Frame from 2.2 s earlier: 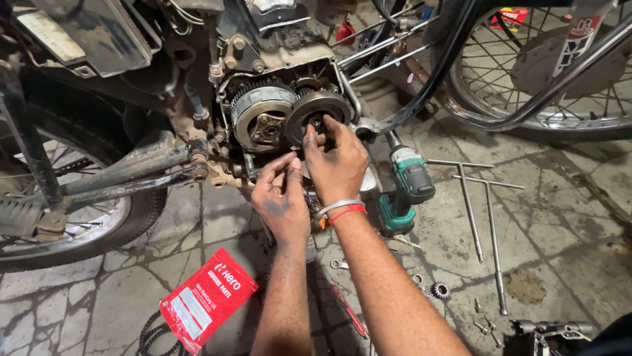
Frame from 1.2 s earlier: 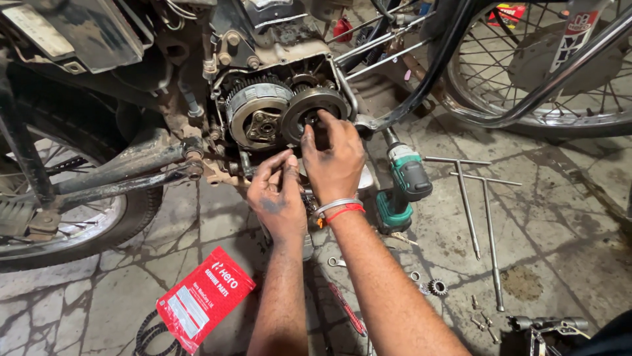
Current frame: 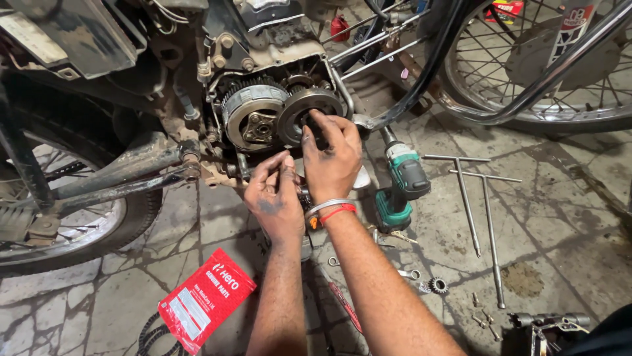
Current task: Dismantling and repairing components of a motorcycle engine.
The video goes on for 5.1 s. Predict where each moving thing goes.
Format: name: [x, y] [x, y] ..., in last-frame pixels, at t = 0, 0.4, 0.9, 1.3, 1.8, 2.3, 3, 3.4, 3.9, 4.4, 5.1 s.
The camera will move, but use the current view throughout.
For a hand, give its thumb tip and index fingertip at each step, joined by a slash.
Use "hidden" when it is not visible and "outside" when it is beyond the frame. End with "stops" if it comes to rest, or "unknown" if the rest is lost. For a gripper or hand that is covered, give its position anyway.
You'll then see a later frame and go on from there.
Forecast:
right hand: [306, 132]/[315, 113] [303, 127]/[316, 113] [305, 126]/[321, 116] [305, 128]/[322, 113] [305, 126]/[320, 111] [306, 125]/[321, 111] [306, 123]/[322, 112] [307, 120]/[317, 128] [309, 131]/[318, 122] [303, 133]/[318, 116] [299, 133]/[320, 112]

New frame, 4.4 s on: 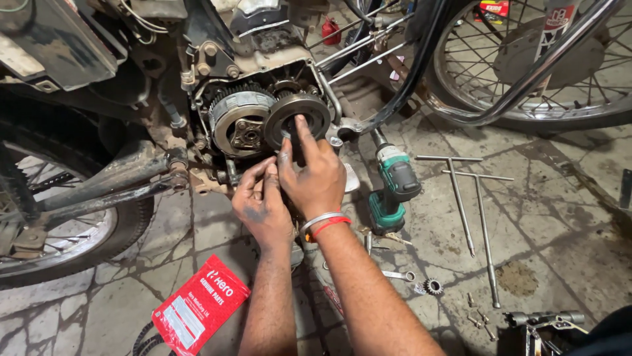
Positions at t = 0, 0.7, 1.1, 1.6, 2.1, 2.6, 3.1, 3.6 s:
left hand: [271, 168]/[271, 160] [271, 169]/[272, 160] [272, 169]/[272, 160] [272, 169]/[272, 161] [274, 166]/[272, 158] [270, 136]/[265, 127] [270, 138]/[265, 132] [275, 148]/[262, 132]
right hand: [287, 141]/[301, 123] [282, 141]/[303, 120] [282, 142]/[300, 123] [282, 140]/[297, 118] [292, 134]/[299, 117] [291, 135]/[299, 120] [289, 133]/[299, 118] [332, 150]/[343, 145]

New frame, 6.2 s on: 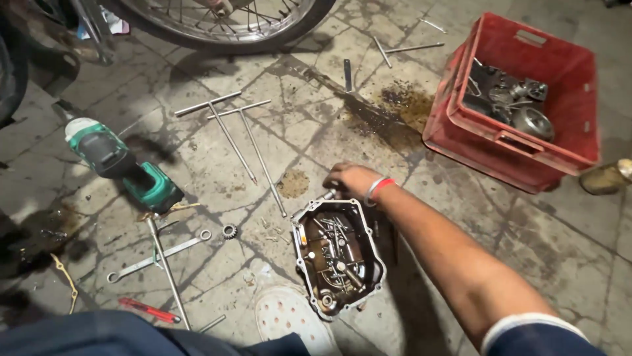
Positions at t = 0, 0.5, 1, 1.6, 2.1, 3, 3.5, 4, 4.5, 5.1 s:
steel castle-nut socket tool: [330, 194] [324, 185] [182, 139] outside outside hidden hidden outside outside outside
right hand: [338, 192]/[328, 182] [344, 173]/[336, 165] [269, 131]/[223, 107] outside outside unknown

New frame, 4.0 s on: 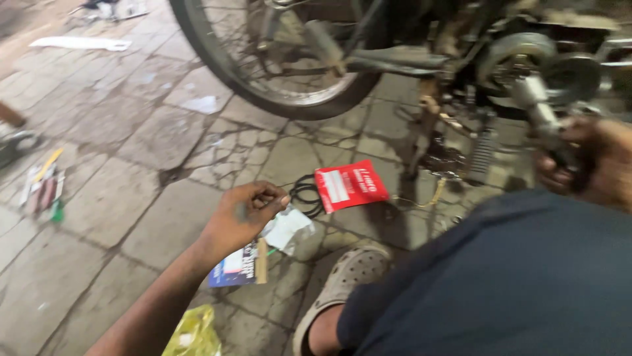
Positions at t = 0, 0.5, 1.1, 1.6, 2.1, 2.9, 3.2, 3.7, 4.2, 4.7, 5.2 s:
steel castle-nut socket tool: [545, 119] [589, 122] [609, 135] [554, 133] [574, 125] [570, 105] [568, 109] [575, 107] [584, 102] [576, 100] [575, 110]
left hand: [285, 204]/[286, 199] [481, 105]/[470, 112] outside/[598, 42] [570, 96]/[564, 124] [568, 106]/[569, 124] [560, 92]/[566, 99] [559, 96]/[558, 102] [563, 93]/[565, 100] [594, 52]/[538, 92] [582, 57]/[535, 115] [583, 55]/[542, 106]
right hand: [622, 124]/[585, 127] [616, 129]/[603, 127] [626, 137]/[605, 145] [567, 142]/[564, 122] [587, 132]/[578, 148] [570, 112]/[582, 107] [574, 113]/[592, 105] [579, 109]/[588, 109] [585, 102]/[588, 112] [585, 98]/[560, 122] [589, 107]/[569, 108]

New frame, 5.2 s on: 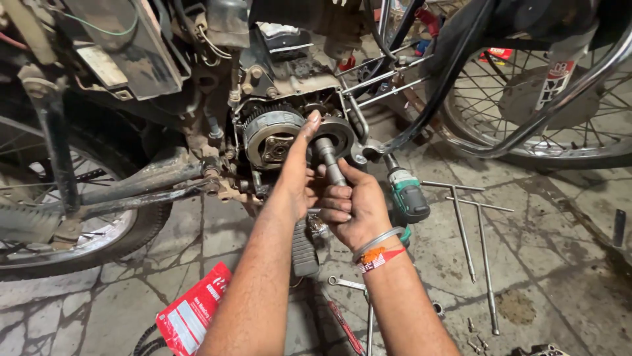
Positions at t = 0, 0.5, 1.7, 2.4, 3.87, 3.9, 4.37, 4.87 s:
steel castle-nut socket tool: [334, 168] [330, 156] [329, 159] [329, 158] [328, 158] [328, 159] [326, 149] [324, 148]
left hand: [312, 121]/[321, 159] [301, 125]/[320, 156] [306, 121]/[322, 147] [300, 140]/[316, 143] [321, 143]/[328, 147] [321, 144]/[325, 149] [331, 146]/[352, 156] [332, 149]/[343, 158]
right hand: [343, 160]/[327, 170] [328, 160]/[335, 174] [322, 171]/[332, 178] [324, 160]/[339, 178] [327, 167]/[333, 165] [328, 167]/[336, 162] [334, 158]/[336, 171] [334, 159]/[327, 170]

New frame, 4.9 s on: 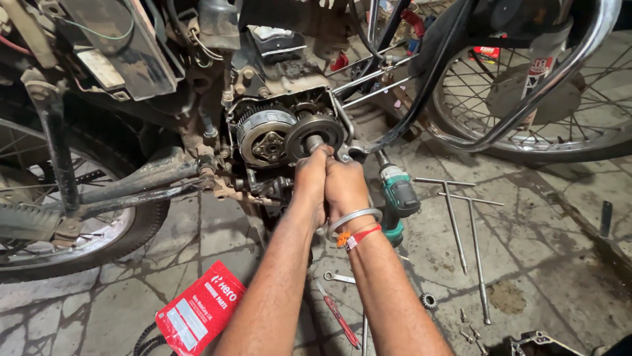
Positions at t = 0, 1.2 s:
right hand: [326, 157]/[320, 168] [299, 158]/[312, 175]

